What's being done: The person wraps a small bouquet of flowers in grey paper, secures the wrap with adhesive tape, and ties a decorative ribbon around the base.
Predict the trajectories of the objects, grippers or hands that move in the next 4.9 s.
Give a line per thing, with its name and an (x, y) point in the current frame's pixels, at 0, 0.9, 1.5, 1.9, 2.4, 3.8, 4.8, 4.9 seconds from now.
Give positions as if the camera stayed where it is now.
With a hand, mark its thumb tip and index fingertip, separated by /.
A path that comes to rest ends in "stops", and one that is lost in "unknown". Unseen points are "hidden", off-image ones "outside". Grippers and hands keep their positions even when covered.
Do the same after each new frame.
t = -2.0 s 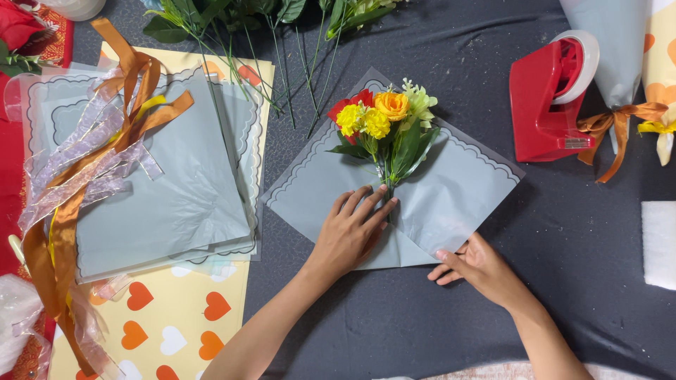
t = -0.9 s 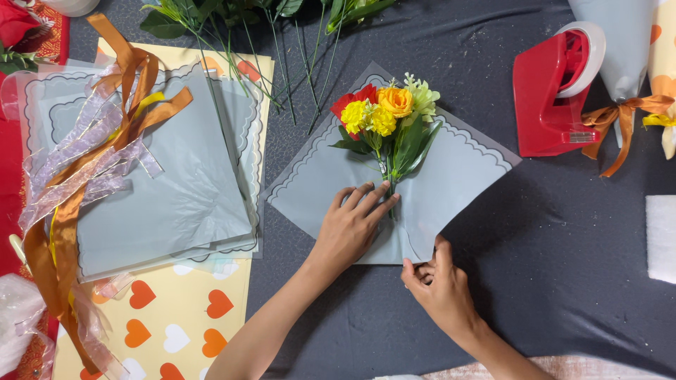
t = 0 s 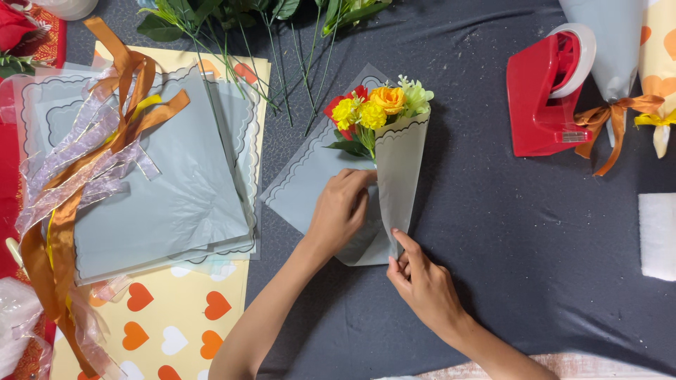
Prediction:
small bouquet of yellow, orange and red flowers: (377, 109) (368, 107) (368, 107) (368, 107) (356, 103) stops
left hand: (360, 194)/(379, 180) (342, 136)/(347, 143) (332, 141)/(332, 143) (334, 145)/(328, 149) (336, 148)/(325, 147) (361, 170)/(337, 151) stops
right hand: (393, 261)/(394, 233) (392, 259)/(380, 247) (391, 260)/(374, 251) (389, 265)/(373, 252) (419, 253)/(402, 243) (475, 202)/(467, 194) (594, 128)/(584, 139) (583, 143)/(572, 153)

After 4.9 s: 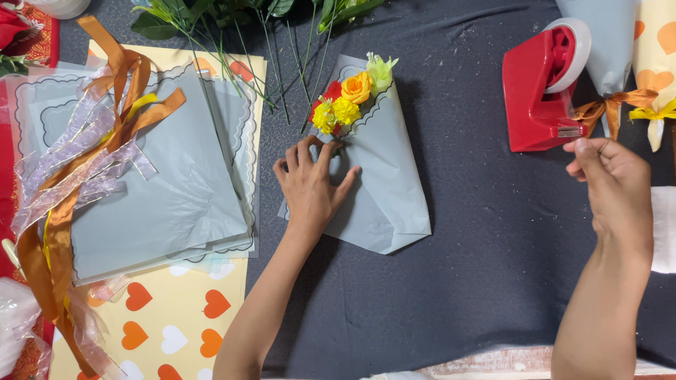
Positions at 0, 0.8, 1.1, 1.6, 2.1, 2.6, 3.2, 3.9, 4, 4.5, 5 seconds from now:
right hand: (579, 137)/(568, 147) (556, 164)/(540, 164) (461, 204)/(449, 196) (369, 191)/(372, 176) (371, 190)/(370, 185) (372, 192)/(366, 188) (374, 200)/(363, 190) (381, 232)/(374, 207) (382, 241)/(377, 209) (382, 255)/(383, 219) (381, 239)/(373, 210)

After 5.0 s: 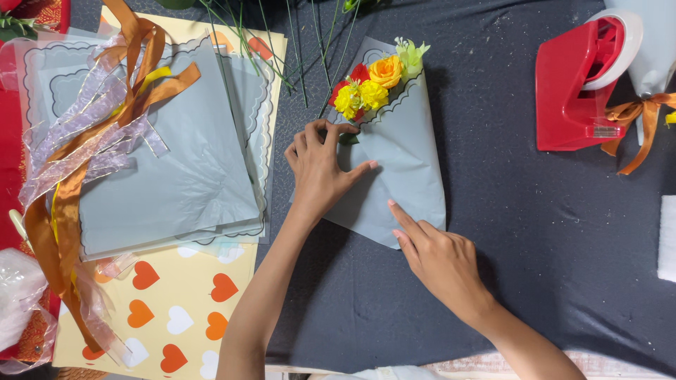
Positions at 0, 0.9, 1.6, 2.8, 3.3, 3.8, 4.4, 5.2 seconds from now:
small bouquet of yellow, orange and red flowers: (377, 83) (390, 103) (386, 116) (368, 140) (365, 142) (367, 141) (363, 141) (361, 150)
grey wrapping paper with scalloped border: (388, 161) (393, 179) (400, 195) (407, 194) stops
left hand: (379, 163)/(354, 131) (328, 160)/(338, 142) (343, 182)/(351, 178) (361, 208)/(376, 188) (363, 195)/(362, 190) (368, 195)/(357, 182) (375, 195)/(365, 198) (377, 202)/(356, 209)
right hand: (397, 233)/(392, 203) (423, 256)/(422, 237) (447, 263)/(447, 234) (490, 255)/(455, 237) (475, 240)/(470, 235) (474, 239)/(472, 237) (480, 238)/(474, 243) (480, 237)/(492, 256)

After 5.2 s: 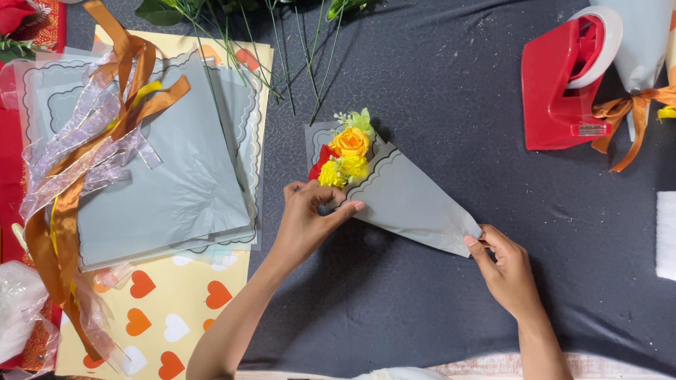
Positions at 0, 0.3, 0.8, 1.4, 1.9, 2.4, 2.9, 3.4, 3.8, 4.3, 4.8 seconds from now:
small bouquet of yellow, orange and red flowers: (345, 155) (344, 158) (342, 159) (336, 162) (334, 161) (332, 160) stops
grey wrapping paper with scalloped border: (394, 196) (392, 198) (388, 203) (383, 204) (382, 204) (382, 204) (380, 202) stops
left hand: (363, 207)/(342, 215) (362, 208)/(351, 210) (360, 210)/(351, 211) (355, 212)/(338, 214) (355, 210)/(336, 213) (355, 206)/(330, 216) (353, 205)/(330, 207) (350, 204)/(325, 208) (343, 198)/(331, 207) (343, 199)/(336, 193) (342, 200)/(345, 184)
right hand: (469, 239)/(482, 258) (466, 242)/(469, 246) (458, 253)/(463, 260) (454, 259)/(457, 265) (456, 257)/(459, 265) (454, 254)/(468, 237) (456, 251)/(440, 228) (448, 254)/(431, 226) stops

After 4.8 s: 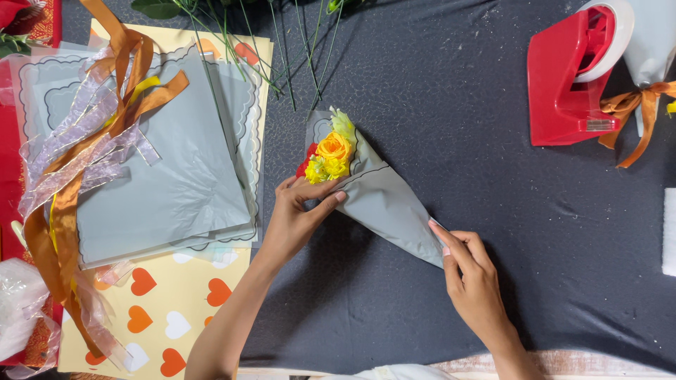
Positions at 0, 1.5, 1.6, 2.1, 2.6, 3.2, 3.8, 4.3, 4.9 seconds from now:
small bouquet of yellow, orange and red flowers: (331, 154) (322, 152) (324, 151) (336, 152) (346, 143) (394, 111) (401, 102) (412, 101) (395, 102)
grey wrapping paper with scalloped border: (377, 199) (362, 203) (363, 203) (366, 201) (369, 200) (411, 166) (415, 157) (424, 154) (415, 155)
left hand: (344, 198)/(347, 181) (336, 188)/(323, 195) (335, 186)/(331, 183) (297, 165)/(299, 168) (282, 156)/(282, 146) (427, 244)/(435, 231) (436, 235)/(432, 219) (419, 230)/(415, 205) (358, 97)/(356, 100)
right hand: (450, 252)/(432, 224) (409, 275)/(415, 249) (411, 273)/(415, 250) (413, 272)/(411, 261) (419, 277)/(405, 270) (449, 270)/(425, 253) (449, 258)/(424, 255) (447, 252)/(450, 242) (456, 241)/(454, 238)

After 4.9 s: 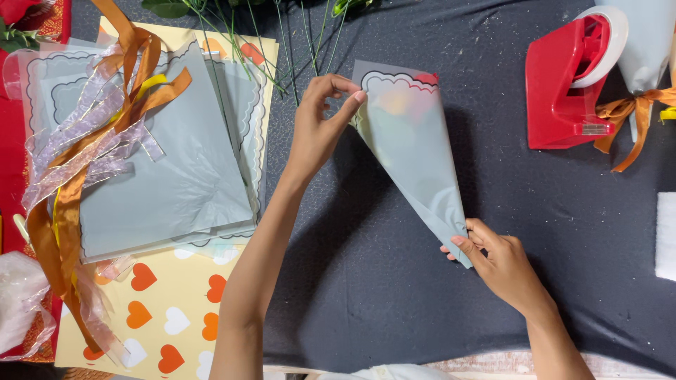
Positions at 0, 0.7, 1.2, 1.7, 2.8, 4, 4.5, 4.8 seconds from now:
small bouquet of yellow, orange and red flowers: (397, 101) (307, 148) (310, 149) (311, 141) stops
grey wrapping paper with scalloped border: (416, 154) (350, 164) (352, 160) (353, 151) stops
left hand: (361, 96)/(359, 99) (282, 168)/(274, 175) (398, 193)/(425, 180) (398, 185)/(425, 173) stops
right hand: (455, 240)/(452, 237) (445, 188)/(444, 181) (448, 182)/(448, 172) (451, 168)/(450, 157) (631, 102)/(623, 115) (436, 171)/(434, 163) (432, 162)/(430, 149) (432, 161)/(453, 120)

